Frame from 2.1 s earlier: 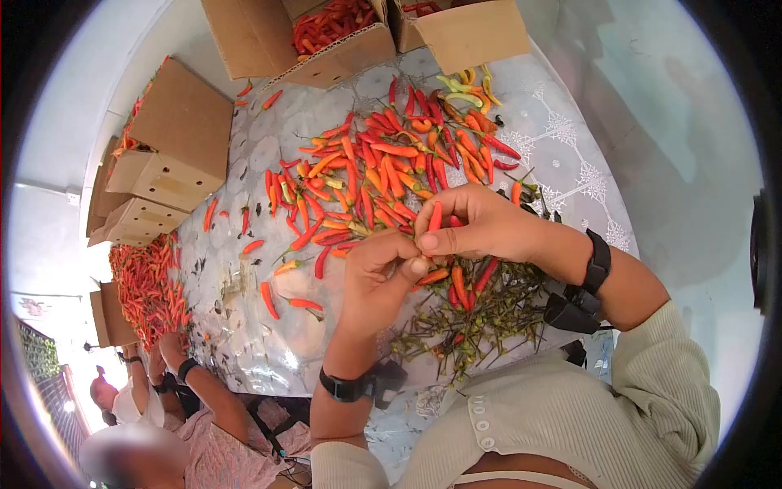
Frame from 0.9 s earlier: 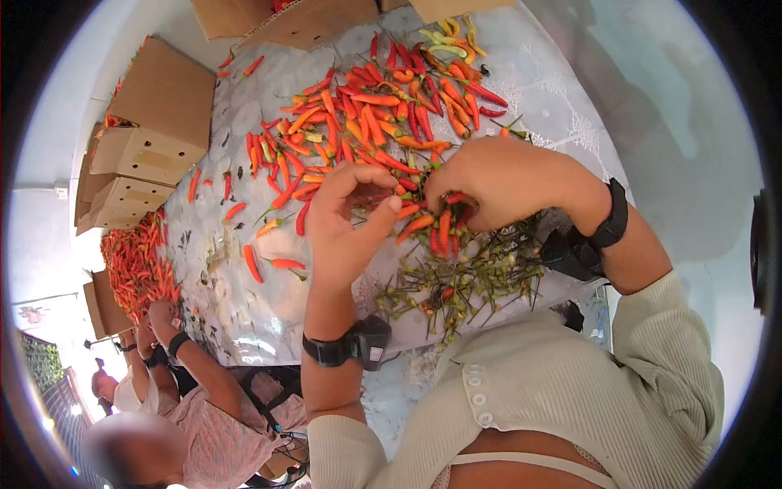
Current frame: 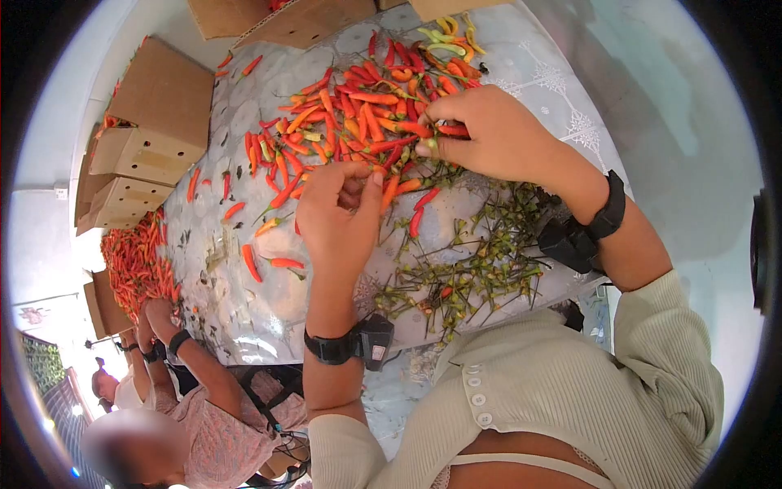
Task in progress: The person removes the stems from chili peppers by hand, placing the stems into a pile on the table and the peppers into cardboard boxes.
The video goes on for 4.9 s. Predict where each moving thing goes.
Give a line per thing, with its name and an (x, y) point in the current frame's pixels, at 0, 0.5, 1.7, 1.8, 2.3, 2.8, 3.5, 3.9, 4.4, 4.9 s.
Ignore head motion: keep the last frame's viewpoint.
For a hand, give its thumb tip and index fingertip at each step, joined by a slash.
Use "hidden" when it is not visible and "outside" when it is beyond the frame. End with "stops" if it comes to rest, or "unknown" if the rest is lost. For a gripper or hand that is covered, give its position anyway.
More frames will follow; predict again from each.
bunch of red and orange chili peppers: (452, 130) (461, 105) (448, 156) (446, 156) (433, 152) (433, 160) (454, 149) (464, 127) (470, 133) (430, 158)
long red chili pepper: (426, 198) (426, 198) (439, 174) (438, 174) (410, 161) (421, 158) (425, 133) (447, 115) hidden hidden
small red chili pepper: (415, 222) (415, 222) (415, 222) (415, 222) (415, 222) (415, 222) (415, 222) (432, 207) (402, 170) (406, 167)
left hand: (378, 184)/(366, 179) (414, 217)/(400, 204) (400, 186)/(389, 171) (404, 189)/(396, 175) (378, 179)/(373, 168) (399, 188)/(395, 190) (409, 212)/(402, 211) (430, 216)/(418, 207) (398, 178)/(390, 178) (386, 173)/(374, 163)
right hand: (428, 151)/(438, 130) (434, 117)/(444, 105) (424, 193)/(423, 173) (419, 192)/(418, 172) (401, 186)/(394, 165) (397, 195)/(400, 180) (413, 108)/(427, 137) (430, 87)/(432, 112) (428, 95)/(416, 106) (406, 194)/(417, 181)

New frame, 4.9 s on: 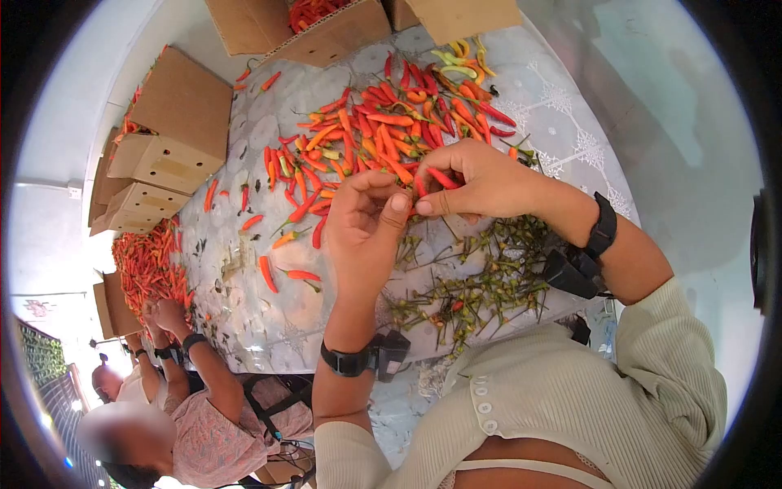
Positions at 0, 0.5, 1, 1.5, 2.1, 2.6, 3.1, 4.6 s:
bunch of red and orange chili peppers: (444, 178) (445, 169) (437, 178) (470, 160) (474, 166) (446, 160) (449, 170) (482, 155)
small red chili pepper: (422, 187) (427, 183) (426, 185) (446, 123) hidden hidden hidden hidden
slender orange chili pepper: hidden hidden hidden (407, 204) (406, 206) (423, 180) (430, 170) (475, 143)
left hand: (403, 193)/(392, 182) (413, 199)/(416, 200) (414, 208)/(408, 207) (400, 215)/(396, 211) (404, 225)/(389, 215) (410, 199)/(404, 192) (409, 208)/(409, 204) (432, 248)/(424, 237)
right hand: (421, 212)/(432, 200) (424, 205)/(420, 186) (413, 209)/(418, 199) (440, 127)/(438, 147) (436, 117)/(434, 142) (410, 188)/(419, 183) (411, 197)/(417, 193) (448, 112)/(458, 139)

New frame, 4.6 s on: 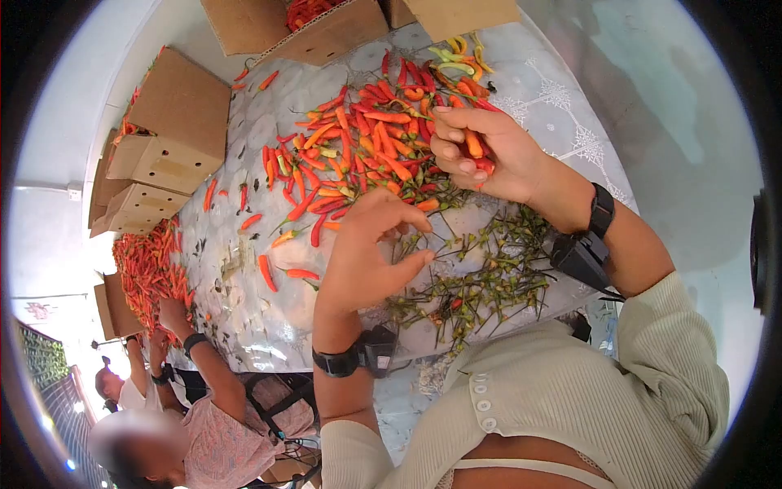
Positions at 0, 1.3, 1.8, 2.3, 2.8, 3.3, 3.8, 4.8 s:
bunch of red and orange chili peppers: (479, 152) (441, 168) (445, 160) (444, 180) (453, 147) outside (491, 66) (449, 177)
slender orange chili pepper: (472, 139) (436, 170) (441, 160) (439, 181) hidden hidden hidden hidden
dark red chili pepper: hidden (415, 179) (420, 165) (423, 177) (431, 139) outside hidden hidden
short orange chili pepper: (426, 205) (426, 205) (426, 205) (426, 205) (426, 205) (426, 205) (422, 217) (414, 174)
left hand: (429, 245)/(421, 235) (416, 206)/(406, 193) (406, 203)/(398, 198) (422, 225)/(411, 220) (390, 205)/(384, 205) (441, 240)/(427, 229) (414, 211)/(401, 207) (414, 201)/(403, 195)
right hand: (444, 109)/(455, 136) (410, 192)/(418, 189) (410, 189)/(417, 181) (416, 204)/(419, 206) (420, 158)/(417, 165) outside (437, 21)/(442, 34) (420, 197)/(424, 180)

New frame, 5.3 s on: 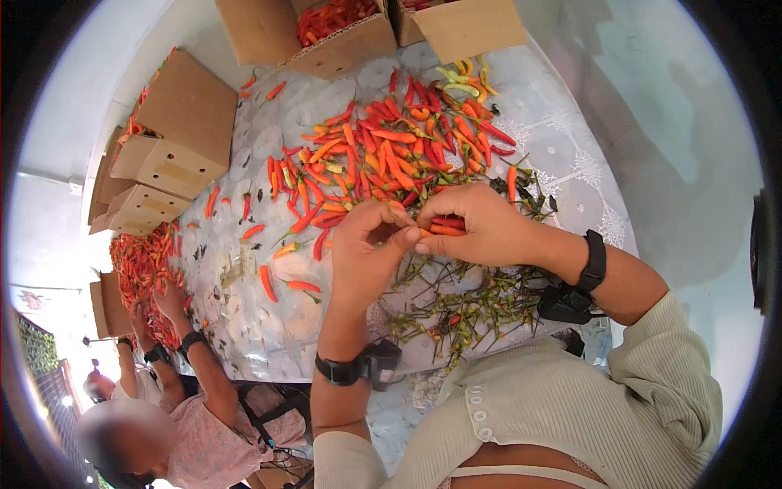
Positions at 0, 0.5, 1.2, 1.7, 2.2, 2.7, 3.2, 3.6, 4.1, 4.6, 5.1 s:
bunch of red and orange chili peppers: (447, 226) (444, 225) (520, 148) (508, 153) (463, 181) (460, 194) (461, 196) (459, 197) (476, 171) (465, 170) (467, 179)
orange chili pepper: (512, 183) (512, 183) (512, 183) (493, 180) (442, 188) (441, 190) (444, 191) (444, 193) (464, 160) hidden hidden
left hand: (418, 231)/(408, 226) (413, 222)/(400, 223) (408, 227)/(402, 215) (413, 223)/(406, 218) (428, 226)/(426, 216) (428, 234)/(419, 237) (429, 242)/(420, 245) (426, 240)/(419, 242) (428, 235)/(424, 229) (430, 209)/(417, 185) (413, 213)/(401, 202)
right hand: (425, 251)/(431, 232) (420, 244)/(426, 225) (515, 175)/(509, 166) (504, 186)/(500, 166) (431, 216)/(438, 201) (428, 227)/(431, 214) (433, 225)/(435, 219) (434, 219)/(435, 215) (444, 179)/(448, 183) (437, 185)/(455, 184) (433, 179)/(439, 189)

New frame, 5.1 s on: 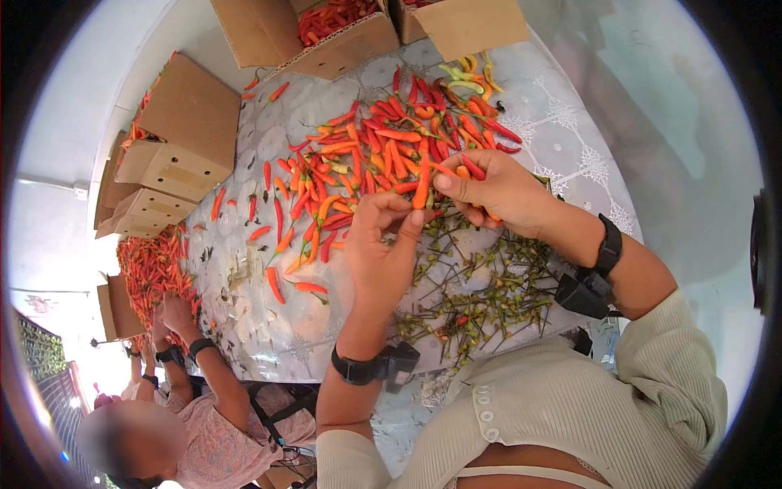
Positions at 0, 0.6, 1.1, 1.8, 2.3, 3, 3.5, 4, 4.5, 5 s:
bunch of red and orange chili peppers: (473, 178) (464, 196) (467, 203) (493, 181) (492, 191) (465, 174) (583, 51) (603, 48) outside hidden
long orange chili pepper: (423, 183) (448, 202) (457, 208) (470, 132) (471, 149) hidden hidden hidden hidden hidden
bright red chili pepper: hidden (418, 198) (418, 198) (418, 198) (418, 209) (419, 208) (490, 16) outside hidden hidden
left hand: (419, 214)/(406, 203) (441, 236)/(433, 237) (446, 252)/(434, 251) (429, 228)/(420, 226) (410, 220)/(402, 209) (419, 215)/(410, 205) (413, 215)/(407, 210) (416, 223)/(410, 215) (405, 220)/(399, 215) (379, 208)/(375, 206)
right hand: (439, 180)/(445, 190) (435, 229)/(442, 221) (444, 237)/(447, 232) (462, 150)/(462, 162) (458, 168)/(449, 166) (435, 202)/(441, 193) (525, 33)/(534, 37) (522, 17)/(530, 15) outside (402, 201)/(392, 187)

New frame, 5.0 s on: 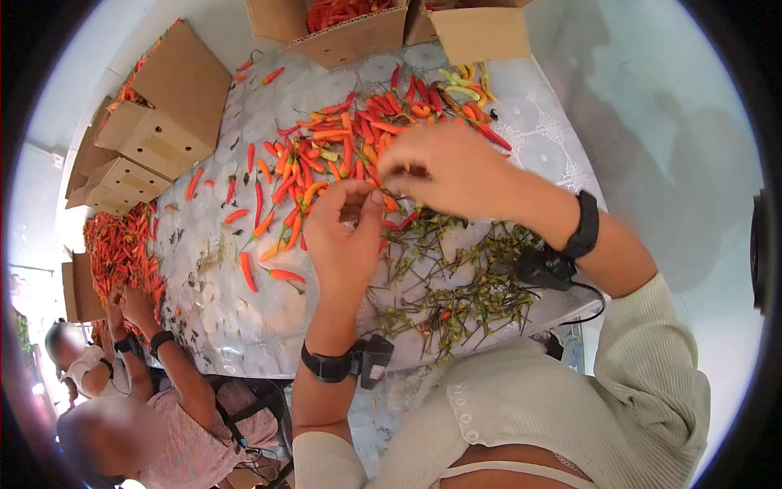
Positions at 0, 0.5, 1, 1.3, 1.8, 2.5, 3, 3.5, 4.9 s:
small curved red chili pepper: (407, 221) (433, 216) (432, 182) (445, 189) (439, 201) hidden hidden (488, 157) (490, 147)
left hand: (376, 194)/(370, 192) (386, 194)/(379, 192) (388, 190)/(384, 192) (416, 203)/(420, 202) (427, 224)/(419, 230) (445, 247)/(442, 234) (444, 243)/(439, 235) (427, 216)/(419, 204) (424, 211)/(418, 207)
right hand: (402, 188)/(392, 174) (463, 214)/(466, 200) (441, 200)/(447, 186) (436, 209)/(440, 193) (431, 231)/(434, 219) (462, 150)/(462, 144) (441, 168)/(442, 145) (456, 153)/(452, 143) (471, 154)/(473, 153)

